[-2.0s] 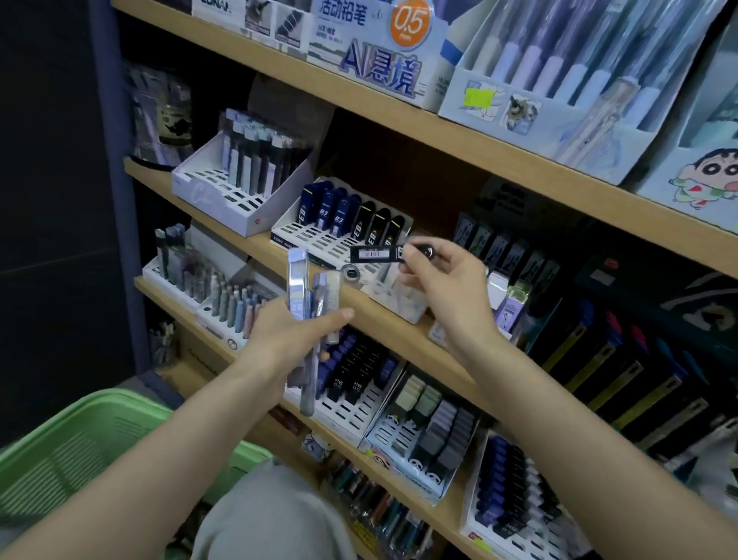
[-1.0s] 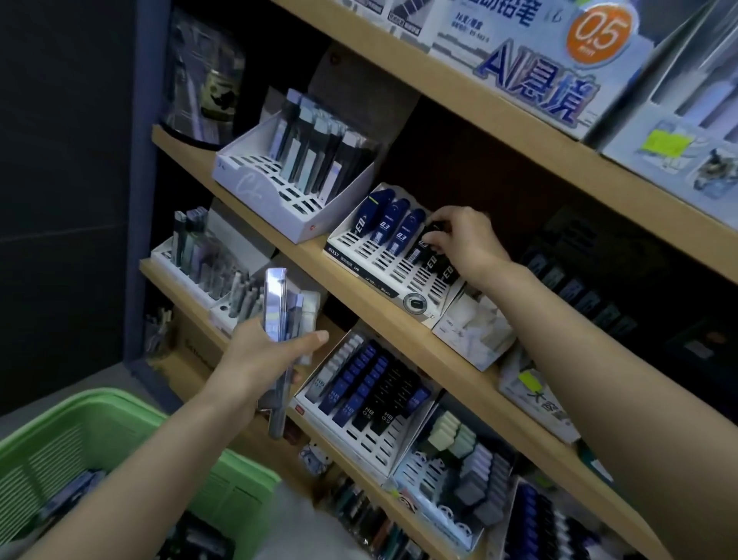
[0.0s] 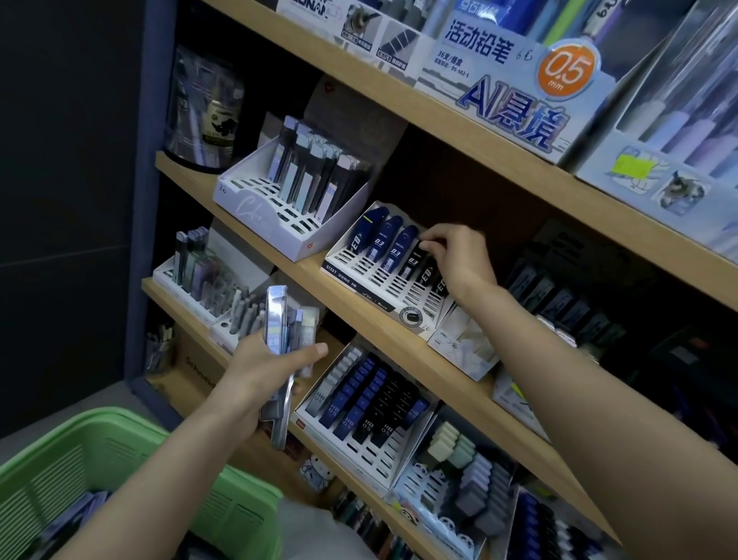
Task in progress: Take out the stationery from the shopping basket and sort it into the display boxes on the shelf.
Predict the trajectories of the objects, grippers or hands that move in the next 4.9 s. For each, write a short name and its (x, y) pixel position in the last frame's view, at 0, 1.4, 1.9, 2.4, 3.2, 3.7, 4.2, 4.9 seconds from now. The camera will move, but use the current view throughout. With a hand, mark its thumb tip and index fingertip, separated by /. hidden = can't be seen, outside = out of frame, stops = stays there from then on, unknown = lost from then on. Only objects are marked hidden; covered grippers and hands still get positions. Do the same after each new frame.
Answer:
small clear lead refill case: (308, 333) (459, 293) (477, 301) (470, 300) (474, 297) (474, 297) (474, 297) hidden
long lead tube with lavender cap: hidden hidden hidden hidden (322, 377) (341, 363) (318, 317) (270, 126)
long lead tube with lavender cap: (276, 341) (298, 348) (300, 354) (305, 357) (281, 353) (284, 362) (234, 315) (142, 278)
left hand: (327, 348)/(313, 350) (345, 349)/(332, 351) (347, 360)/(334, 357) (350, 363)/(341, 364) (315, 326)/(329, 322) (325, 343)/(324, 369) (280, 303)/(283, 300) (150, 253)/(159, 259)
right hand: (426, 237)/(420, 231) (488, 278)/(479, 273) (485, 287)/(473, 278) (476, 292)/(471, 284) (304, 387)/(314, 369) (343, 372)/(333, 342) (310, 330)/(313, 320) (265, 105)/(281, 128)

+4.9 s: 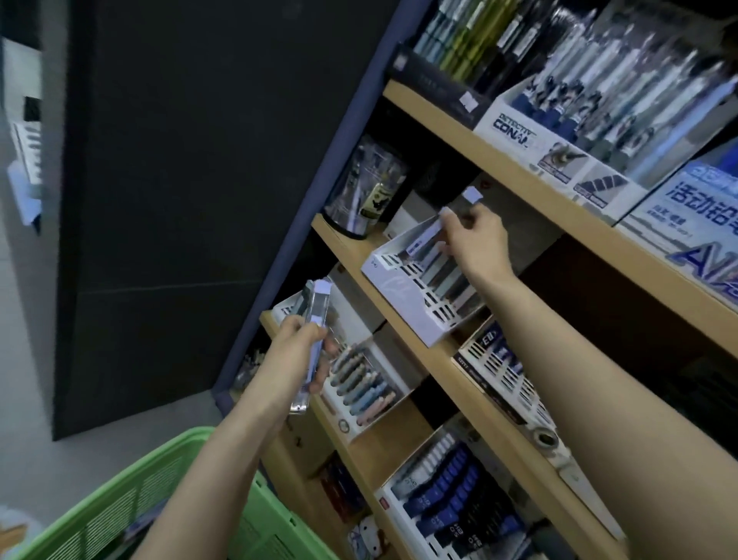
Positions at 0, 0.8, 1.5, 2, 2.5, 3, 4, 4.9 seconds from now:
long lead tube with lavender cap: (442, 224) (434, 226) (448, 234) (437, 243) (435, 248) (429, 244) stops
long lead tube with lavender cap: (311, 344) (321, 340) (322, 342) (316, 340) (320, 343) (363, 346) (431, 215) (429, 228)
blue lead refill case with green cap: hidden hidden hidden hidden hidden (345, 353) (327, 338) (329, 317)
left hand: (322, 323)/(327, 330) (330, 322)/(333, 333) (330, 326)/(335, 332) (326, 324)/(330, 329) (330, 328)/(332, 328) (378, 344)/(367, 351) (329, 313)/(336, 324) (332, 316)/(344, 312)
right hand: (442, 206)/(447, 224) (444, 197)/(451, 181) (460, 207)/(468, 211) (456, 212)/(453, 207) (447, 224)/(455, 216) (368, 316)/(374, 307) (445, 184)/(444, 186) (440, 201)/(447, 200)

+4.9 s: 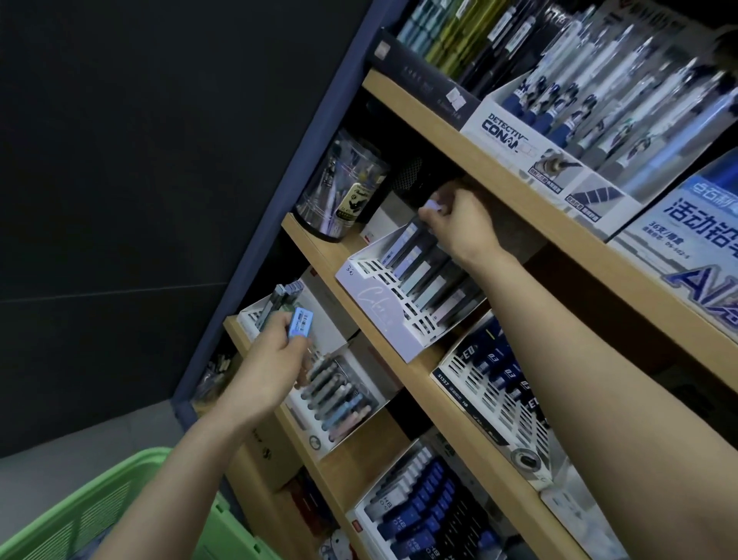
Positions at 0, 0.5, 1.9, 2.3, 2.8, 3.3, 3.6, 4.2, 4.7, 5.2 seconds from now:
blue lead refill case with green cap: (299, 331) (372, 284) outside outside outside outside outside outside hidden hidden
left hand: (302, 331)/(316, 326) (366, 284)/(368, 284) outside outside outside outside outside outside outside outside
right hand: (422, 205)/(430, 204) (427, 216)/(428, 215) outside outside outside outside outside outside outside outside

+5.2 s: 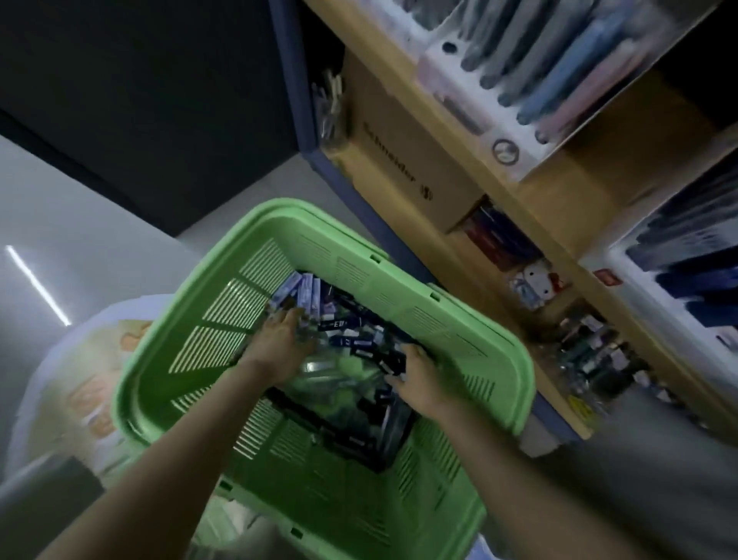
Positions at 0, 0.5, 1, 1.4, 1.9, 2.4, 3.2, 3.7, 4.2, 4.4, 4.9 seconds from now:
bunch of purple lead refill cases: (309, 294) (309, 294) (306, 315) (305, 317) (282, 321) (272, 318) (255, 331) (248, 316) (444, 341) (575, 364) hidden
navy lead refill case: hidden hidden hidden hidden hidden hidden (331, 311) (369, 294) (622, 385) outside hidden
gray lead case with white cap: hidden hidden hidden hidden hidden hidden (329, 333) (365, 334) (534, 408) (695, 463) outside
gray lead case with white cap: hidden hidden hidden hidden hidden hidden (314, 321) (339, 317) (524, 367) (714, 404) hidden
long lead tube with lavender cap: hidden hidden hidden (334, 340) (304, 344) (290, 332) (291, 349) (302, 339) (385, 370) (443, 391) outside
left hand: (319, 336)/(300, 303) (331, 312)/(301, 299) (314, 325)/(306, 330) (309, 323)/(316, 324) (314, 340)/(301, 321) (300, 331)/(281, 315) (299, 346)/(280, 328) (302, 331)/(293, 318) (555, 398)/(509, 386) outside/(730, 443) unknown
right hand: (385, 372)/(396, 342) (375, 372)/(375, 350) (357, 337)/(361, 325) (328, 320)/(323, 316) (320, 315)/(314, 311) (344, 348)/(337, 322) (327, 322)/(339, 306) (364, 300)/(361, 334) (601, 398)/(537, 403) outside/(636, 407) unknown

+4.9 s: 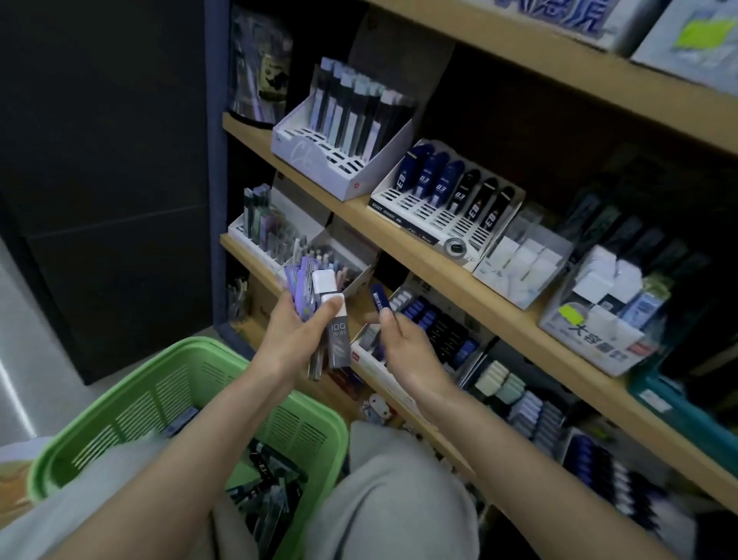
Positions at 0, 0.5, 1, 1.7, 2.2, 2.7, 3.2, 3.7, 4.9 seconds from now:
bunch of purple lead refill cases: (301, 289) (327, 269) (351, 243) (318, 242) (316, 244) (319, 245) (318, 245) (313, 246) (352, 277)
navy lead refill case: (382, 301) (445, 297) (490, 198) (429, 174) (428, 173) (425, 174) (423, 182) (429, 175) (429, 175)
gray lead case with white cap: (337, 330) (364, 317) (382, 290) (352, 284) (350, 284) (351, 285) (352, 285) (351, 281) (604, 246)
gray lead case with white cap: (325, 290) (352, 272) (374, 246) (339, 241) (339, 244) (339, 245) (340, 244) (334, 241) (377, 292)
long lead tube with lavender cap: (317, 346) (342, 336) (360, 305) (330, 300) (330, 302) (331, 301) (331, 303) (334, 298) (365, 331)
left hand: (338, 292)/(330, 278) (366, 274)/(355, 258) (388, 250)/(377, 234) (351, 247)/(339, 232) (352, 248)/(339, 235) (353, 249)/(337, 232) (353, 248)/(338, 235) (348, 247)/(346, 237) (381, 275)/(384, 279)
right hand: (385, 304)/(360, 314) (450, 296)/(449, 288) (506, 183)/(501, 173) (436, 153)/(433, 139) (431, 154)/(427, 137) (429, 152)/(424, 140) (433, 163)/(430, 150) (341, 268)/(346, 246) (616, 223)/(609, 220)

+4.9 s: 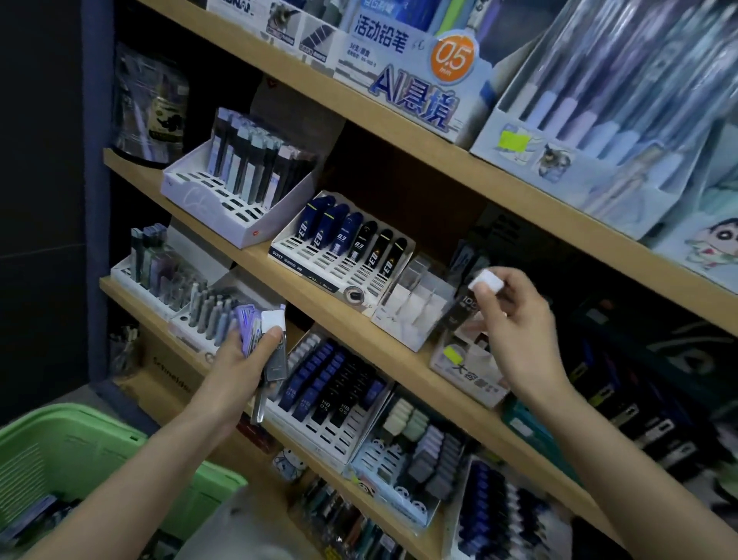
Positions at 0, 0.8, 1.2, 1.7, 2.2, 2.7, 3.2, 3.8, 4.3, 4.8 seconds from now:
bunch of purple lead refill cases: (248, 329) (315, 336) (338, 343) (335, 346) (334, 343) (351, 346) (359, 347) (352, 353) (318, 356) (209, 301)
gray lead case with white cap: (470, 297) (486, 340) (492, 342) (503, 344) (503, 344) (503, 344) (503, 344) (503, 344) hidden hidden
gray lead case with white cap: (274, 344) (339, 357) (364, 366) (375, 367) (526, 321) (491, 346) stops
long lead tube with lavender cap: (262, 387) (321, 397) (346, 405) (338, 408) (347, 386) (363, 391) (370, 394) (366, 402) (352, 360) (267, 304)
left hand: (278, 327)/(283, 329) (344, 335)/(345, 331) (368, 343)/(370, 337) (357, 342)/(372, 349) (356, 342)/(364, 356) (373, 346)/(379, 360) (379, 349)/(386, 356) (377, 357)/(386, 372) (336, 360)/(351, 368) (230, 304)/(231, 317)
right hand: (477, 278)/(472, 275) (491, 323)/(495, 316) (476, 312)/(479, 284) (357, 369)/(378, 325) (535, 304)/(546, 292) (493, 330)/(496, 317) (498, 324)/(493, 313) (373, 353)/(371, 360) (373, 322)/(352, 306) (267, 283)/(258, 266)

